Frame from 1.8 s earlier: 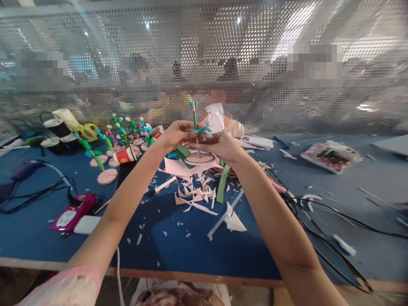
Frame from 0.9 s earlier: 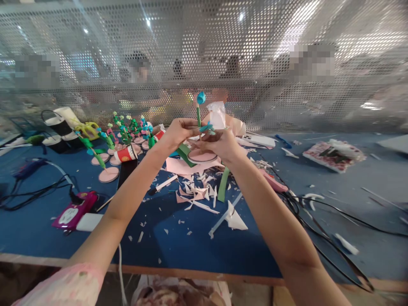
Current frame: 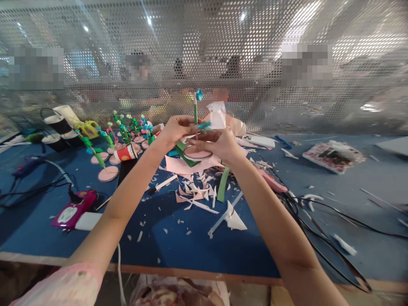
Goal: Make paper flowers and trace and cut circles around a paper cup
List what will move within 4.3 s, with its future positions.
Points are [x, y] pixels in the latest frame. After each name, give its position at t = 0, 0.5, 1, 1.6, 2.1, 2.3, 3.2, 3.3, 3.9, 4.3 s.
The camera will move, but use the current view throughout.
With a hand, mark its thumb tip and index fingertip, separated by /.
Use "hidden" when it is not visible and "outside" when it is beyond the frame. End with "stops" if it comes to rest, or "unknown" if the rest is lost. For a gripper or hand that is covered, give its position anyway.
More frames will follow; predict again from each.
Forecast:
paper flower with blue star, green stem and pink base: [196, 124] [197, 123] [197, 122] [188, 114] [188, 112] [189, 111] [190, 112] [190, 112] [201, 128] [202, 128]
left hand: [204, 129]/[202, 123] [209, 128]/[204, 124] [209, 127]/[204, 123] [197, 117]/[194, 114] [196, 115]/[195, 110] [195, 116]/[196, 109] [197, 117]/[199, 111] [197, 117]/[199, 111] [208, 133]/[208, 126] [210, 134]/[208, 128]
right hand: [189, 144]/[192, 140] [191, 149]/[194, 144] [190, 147]/[195, 143] [206, 128]/[198, 129] [200, 149]/[198, 130] [198, 151]/[201, 132] [199, 152]/[204, 133] [199, 152]/[203, 134] [196, 150]/[193, 144] [195, 150]/[199, 147]

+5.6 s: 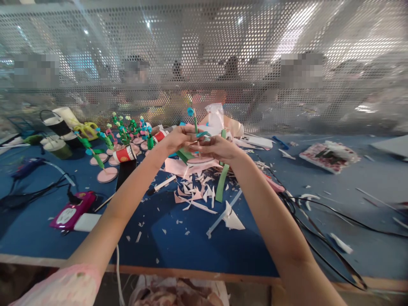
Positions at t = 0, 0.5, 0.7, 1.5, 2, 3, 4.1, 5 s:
left hand: [204, 138]/[203, 134] [205, 137]/[205, 134] [207, 138]/[205, 134] [204, 142]/[204, 137] [207, 140]/[206, 136] [207, 139]/[207, 135] [204, 131]/[202, 119] [202, 130]/[199, 121]

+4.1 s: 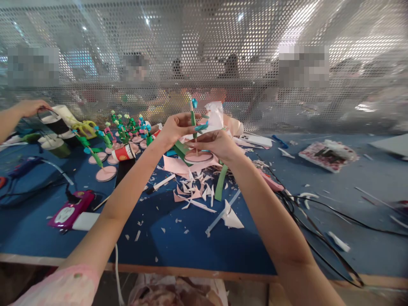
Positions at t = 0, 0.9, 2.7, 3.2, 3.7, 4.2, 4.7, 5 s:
paper flower with blue star, green stem and pink base: [194, 128] [191, 131] [190, 120] [192, 120] [191, 121] [192, 118] [197, 116] [199, 115]
left hand: [203, 129]/[201, 117] [201, 128]/[198, 119] [198, 132]/[195, 120] [197, 141]/[200, 125] [199, 139]/[199, 119] [196, 142]/[204, 118] [186, 141]/[198, 115] [177, 139]/[190, 114]

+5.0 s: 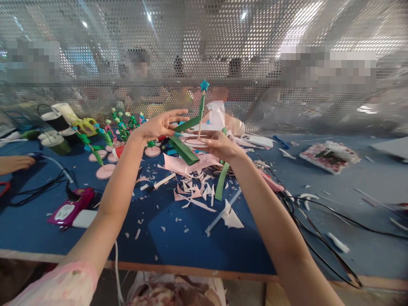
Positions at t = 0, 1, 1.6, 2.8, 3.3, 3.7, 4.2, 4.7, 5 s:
paper flower with blue star, green stem and pink base: [201, 114] [191, 120] [195, 117] [154, 124] [150, 142] [151, 146] [151, 146] [145, 145] [147, 147]
left hand: [178, 137]/[191, 113] [189, 141]/[199, 118] [193, 137]/[196, 130] [167, 143]/[162, 133] [153, 154]/[152, 147] [157, 161]/[156, 153] [157, 162]/[153, 156] [149, 164]/[146, 154] [153, 164]/[150, 158]
right hand: [202, 142]/[188, 135] [196, 150]/[187, 137] [195, 151]/[193, 129] [162, 161]/[168, 162] [193, 141]/[197, 141] [179, 177]/[173, 168] [175, 182]/[169, 173] [198, 153]/[197, 152] [196, 157]/[195, 157]

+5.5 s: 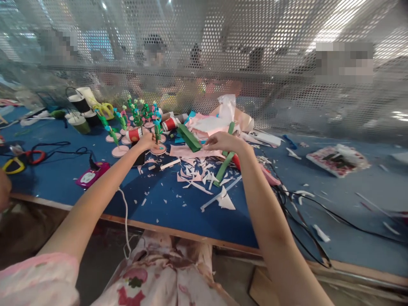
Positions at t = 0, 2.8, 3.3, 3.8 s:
white paper sheet: [208, 126] [214, 115] [191, 126] hidden
left hand: [161, 149]/[156, 141] [198, 143]/[193, 115] [189, 129]/[184, 110] unknown
right hand: [204, 149]/[205, 149] [241, 112]/[243, 109] [221, 142]/[222, 136] [234, 148]/[235, 146]

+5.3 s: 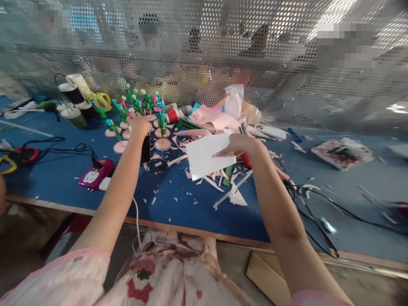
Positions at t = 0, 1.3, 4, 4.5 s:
red and white paper cup: [143, 129] [192, 130] hidden [192, 134]
white paper sheet: [210, 155] [234, 145] [223, 160] [223, 143]
pen with black cap: hidden [245, 109] [244, 134] [247, 137]
left hand: [148, 128]/[146, 120] [192, 138]/[190, 120] unknown
right hand: [213, 158]/[221, 148] [239, 109]/[238, 109] [225, 157]/[238, 137] [228, 145]/[244, 137]

